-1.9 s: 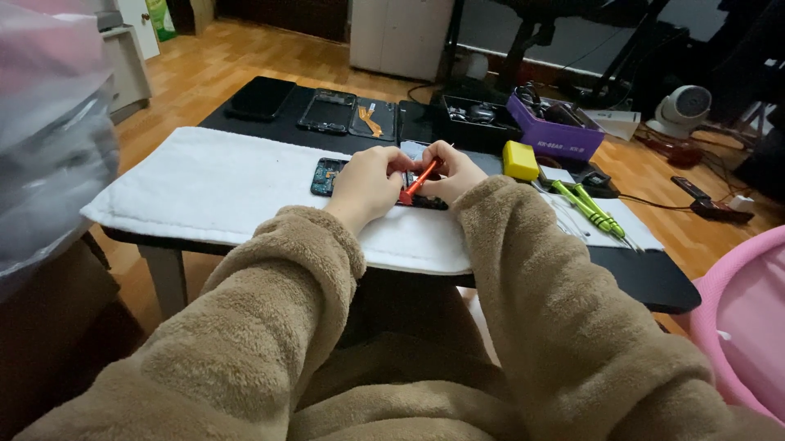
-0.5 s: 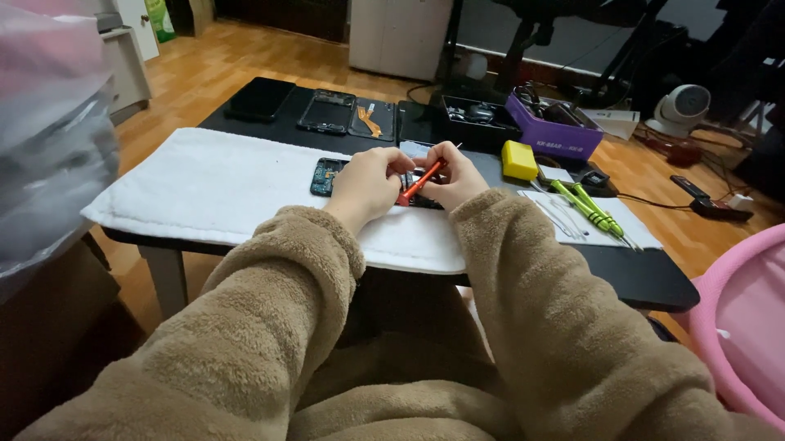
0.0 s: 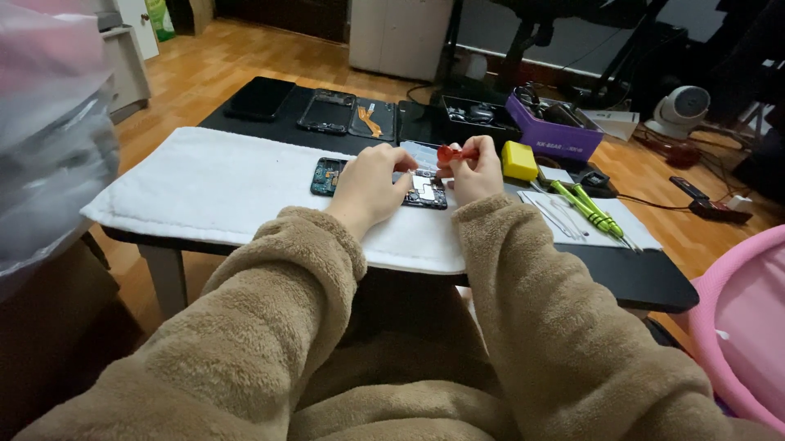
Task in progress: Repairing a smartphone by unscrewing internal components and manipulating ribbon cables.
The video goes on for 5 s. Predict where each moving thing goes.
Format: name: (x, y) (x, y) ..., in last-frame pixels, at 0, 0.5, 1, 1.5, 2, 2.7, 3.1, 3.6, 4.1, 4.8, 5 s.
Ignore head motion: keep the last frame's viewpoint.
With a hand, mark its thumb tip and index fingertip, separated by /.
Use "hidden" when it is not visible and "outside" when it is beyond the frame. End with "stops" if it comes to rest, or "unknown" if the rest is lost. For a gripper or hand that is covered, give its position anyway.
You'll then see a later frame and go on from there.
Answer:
red precision screwdriver: (456, 154) (487, 156) (488, 160) (494, 164) (487, 167) (465, 170) stops
left hand: (407, 175)/(415, 169) (390, 170)/(401, 165) (399, 176)/(412, 172) (393, 180)/(417, 185) (396, 180)/(415, 191) (404, 180)/(410, 182) (408, 174)/(404, 180) (407, 177)/(405, 184) (413, 179)/(410, 185) (420, 183)/(420, 191) (420, 182)/(420, 190)
right hand: (450, 146)/(461, 150) (480, 136)/(477, 147) (472, 132)/(466, 141) (465, 126)/(452, 145) (458, 128)/(447, 145) (442, 135)/(435, 153) stops

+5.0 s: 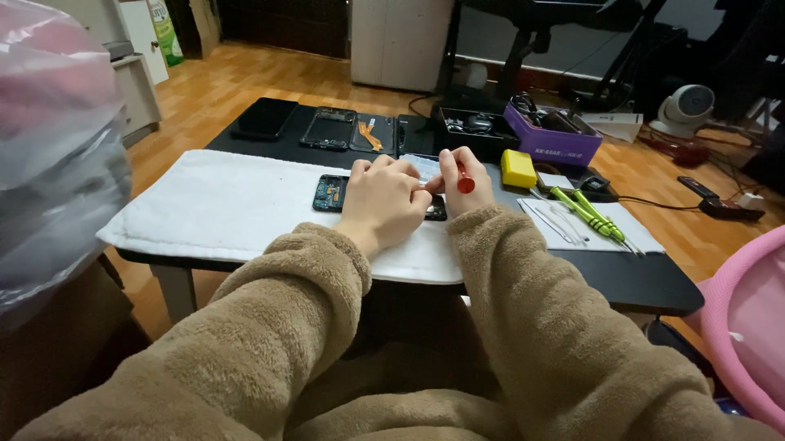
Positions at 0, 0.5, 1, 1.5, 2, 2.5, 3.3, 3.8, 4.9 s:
red precision screwdriver: (465, 183) (463, 182) (462, 183) (463, 184) (458, 189) (460, 185) (436, 193) (433, 189) (416, 193)
long orange ribbon cable: (367, 131) (367, 131) (367, 131) (367, 131) (368, 134) (363, 128) (363, 188) stops
left hand: (420, 194)/(421, 202) (423, 198)/(420, 203) (421, 195)/(418, 207) (391, 168)/(379, 166) (394, 163)/(378, 164) (383, 141)/(368, 140) (321, 188)/(330, 185) (324, 191)/(325, 199) (331, 194)/(319, 169)
right hand: (441, 150)/(434, 166) (443, 150)/(434, 165) (439, 152)/(433, 166) (443, 155)/(437, 165) (444, 155)/(438, 171) (445, 155)/(435, 170) (403, 181)/(417, 174) (403, 183)/(415, 171) (403, 195)/(411, 178)

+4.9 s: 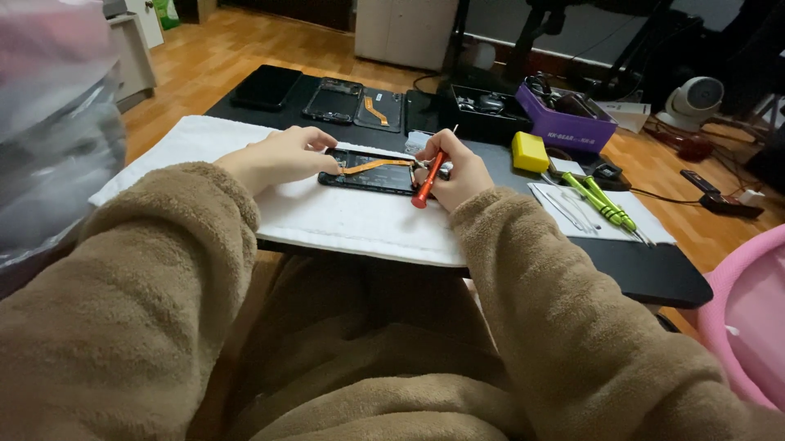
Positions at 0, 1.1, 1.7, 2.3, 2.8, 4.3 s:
red precision screwdriver: (430, 175) (386, 163) (374, 161) (380, 159) (388, 158) (452, 143)
left hand: (342, 173)/(329, 145) (348, 172)/(337, 148) (348, 163)/(338, 146) (343, 168)/(338, 144) (343, 168)/(338, 144) (345, 169)/(348, 172)
right hand: (417, 177)/(426, 159) (382, 171)/(377, 149) (376, 174)/(367, 148) (382, 168)/(375, 145) (387, 171)/(383, 144) (450, 155)/(465, 150)

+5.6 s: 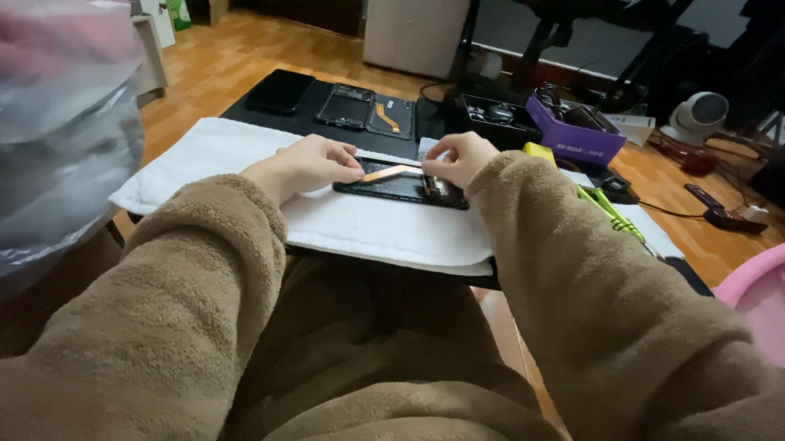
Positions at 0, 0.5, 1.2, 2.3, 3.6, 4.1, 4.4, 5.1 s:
left hand: (360, 177)/(366, 175) (356, 181)/(352, 150) (352, 178)/(347, 140) (354, 175)/(355, 148) stops
right hand: (423, 174)/(427, 162) (422, 184)/(420, 171) (424, 162)/(420, 155) (420, 151)/(419, 143) (420, 157)/(417, 149) stops

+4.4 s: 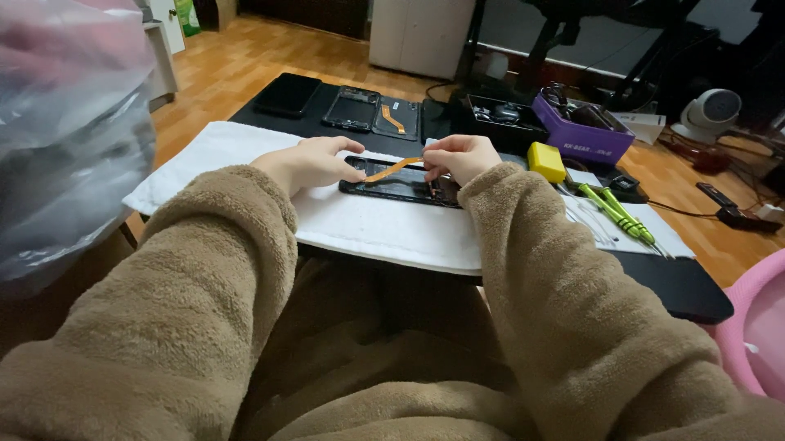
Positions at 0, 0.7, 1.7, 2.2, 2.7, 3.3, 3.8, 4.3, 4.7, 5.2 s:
left hand: (362, 179)/(358, 152) (363, 179)/(359, 151) (365, 175)/(386, 156) (362, 178)/(386, 154) (360, 174)/(378, 143) (360, 175)/(380, 143) (358, 174)/(374, 141) (355, 176)/(372, 155) stops

